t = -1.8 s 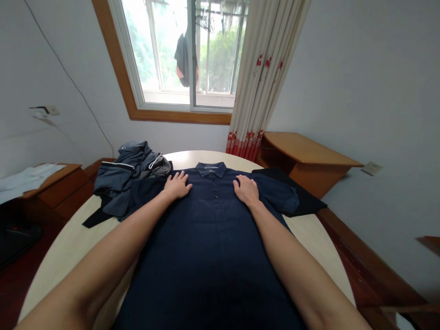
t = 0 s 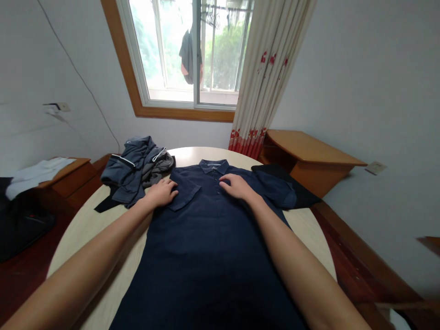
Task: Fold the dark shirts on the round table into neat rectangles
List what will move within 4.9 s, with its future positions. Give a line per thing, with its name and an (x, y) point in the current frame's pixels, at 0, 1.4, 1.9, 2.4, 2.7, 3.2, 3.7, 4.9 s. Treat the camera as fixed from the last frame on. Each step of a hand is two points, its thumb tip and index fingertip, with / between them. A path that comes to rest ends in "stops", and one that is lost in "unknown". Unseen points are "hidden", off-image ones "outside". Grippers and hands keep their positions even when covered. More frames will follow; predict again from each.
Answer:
left hand: (177, 192)/(177, 188) (187, 186)/(182, 178) (184, 180)/(185, 184) (189, 186)/(186, 180) (191, 187)/(185, 178) (192, 183)/(186, 174) (192, 172)/(186, 165) (190, 249)/(194, 226)
right hand: (221, 183)/(218, 181) (277, 183)/(284, 178) (276, 175)/(278, 166) (239, 181)/(243, 176) (238, 183)/(243, 177) (236, 179)/(242, 174) (232, 168)/(237, 164) (235, 229)/(236, 213)

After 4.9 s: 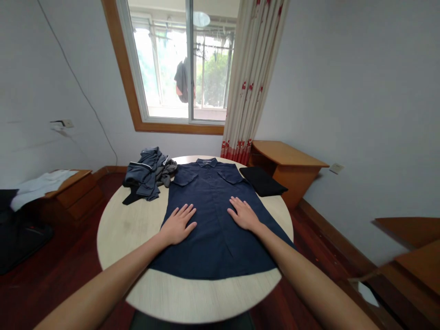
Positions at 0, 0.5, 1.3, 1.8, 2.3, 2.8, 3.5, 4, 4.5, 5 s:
navy button-up shirt: (211, 215) (214, 216) (227, 214) (226, 211) (227, 211) (222, 213) (216, 211) (220, 211) (219, 211) (213, 209)
left hand: (197, 223)/(198, 210) (176, 225)/(172, 212) (187, 192)/(187, 192) (190, 174)/(188, 174) unknown
right hand: (227, 210)/(228, 201) (248, 212)/(250, 205) (200, 226)/(200, 205) (210, 225)/(201, 212) (220, 241)/(210, 235) (217, 253)/(205, 250) (229, 199)/(227, 198) (255, 205)/(258, 199) (253, 213)/(255, 212) (240, 212)/(234, 200)

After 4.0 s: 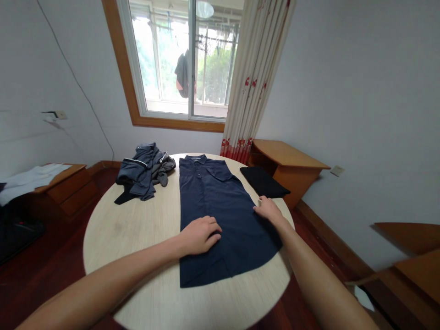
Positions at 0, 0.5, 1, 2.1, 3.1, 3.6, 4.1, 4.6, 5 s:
navy button-up shirt: (219, 213) (218, 214) (212, 212) (206, 207) (205, 213) (206, 222) stops
left hand: (221, 236)/(224, 235) (212, 235)/(214, 236) (214, 228)/(218, 225) (226, 248)/(223, 243) (223, 255)/(218, 250) (210, 222)/(213, 213) (207, 235)/(209, 221) (198, 189)/(196, 182) (200, 178)/(195, 171)
right hand: (255, 207)/(259, 201) (254, 216)/(256, 215) (241, 215)/(234, 203) unknown

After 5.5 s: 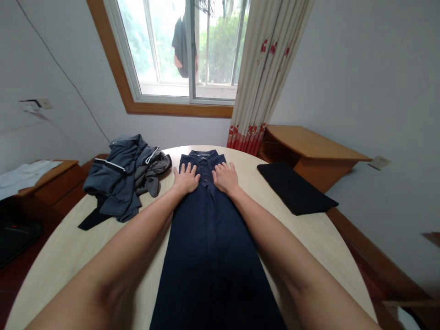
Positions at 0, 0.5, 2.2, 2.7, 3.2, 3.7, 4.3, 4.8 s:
navy button-up shirt: (210, 229) (210, 229) (206, 204) (204, 202) (204, 238) (202, 231) (200, 243) (200, 243)
left hand: (202, 176)/(196, 167) (210, 257)/(213, 230) (161, 198)/(169, 195) (171, 236)/(170, 216) (175, 211)/(167, 202) (171, 180)/(171, 172) (186, 210)/(185, 194) (194, 193)/(190, 182)
right hand: (212, 173)/(214, 169) (215, 239)/(212, 219) (244, 189)/(234, 199) (232, 230)/(231, 214) (228, 211)/(228, 202) (224, 181)/(221, 171) (210, 205)/(211, 191) (204, 192)/(206, 181)

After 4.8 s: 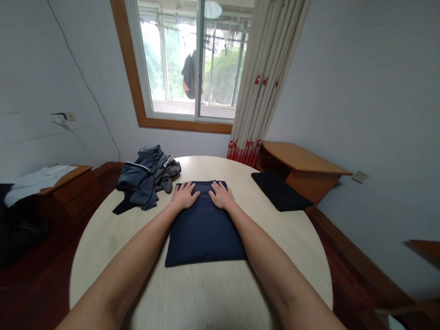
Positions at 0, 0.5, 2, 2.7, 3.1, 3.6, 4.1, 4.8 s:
navy button-up shirt: (205, 223) (205, 223) (201, 213) (201, 217) (201, 222) (200, 221) (203, 219) (199, 222)
left hand: (200, 191)/(197, 184) (192, 249)/(198, 228) (177, 225)/(175, 212) (180, 198)/(173, 204) (178, 199)/(174, 203) (183, 201)/(176, 200) (193, 212)/(187, 199) (182, 206)/(182, 196)
right hand: (208, 190)/(210, 183) (221, 231)/(217, 215) (229, 215)/(232, 215) (221, 204)/(222, 196) (221, 204)/(227, 204) (218, 202)/(218, 198) (213, 208)/(216, 198) (217, 216)/(222, 215)

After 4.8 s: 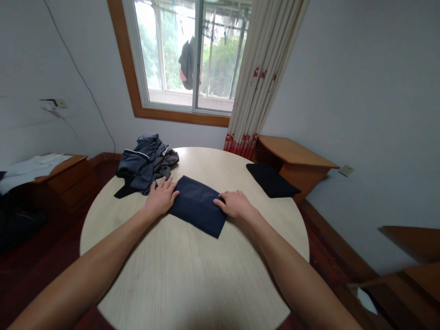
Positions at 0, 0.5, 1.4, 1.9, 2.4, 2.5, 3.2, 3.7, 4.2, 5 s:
navy button-up shirt: (197, 205) (195, 222) (199, 224) (247, 196) (274, 181) stops
gray-blue garment with white trim: (140, 162) (140, 162) (140, 162) (140, 162) (140, 162) (140, 162) (140, 162) (141, 161) (199, 205) (209, 207)
left hand: (180, 192)/(181, 183) (196, 202)/(191, 191) (190, 185)/(193, 182) (198, 192)/(199, 193) (199, 196)/(200, 199) (201, 194)/(201, 200) (163, 171)/(162, 167) (147, 167)/(148, 162) (210, 212)/(218, 199) (199, 219)/(203, 195)
right hand: (213, 201)/(218, 201) (214, 198)/(218, 197) (214, 193)/(209, 190) unknown

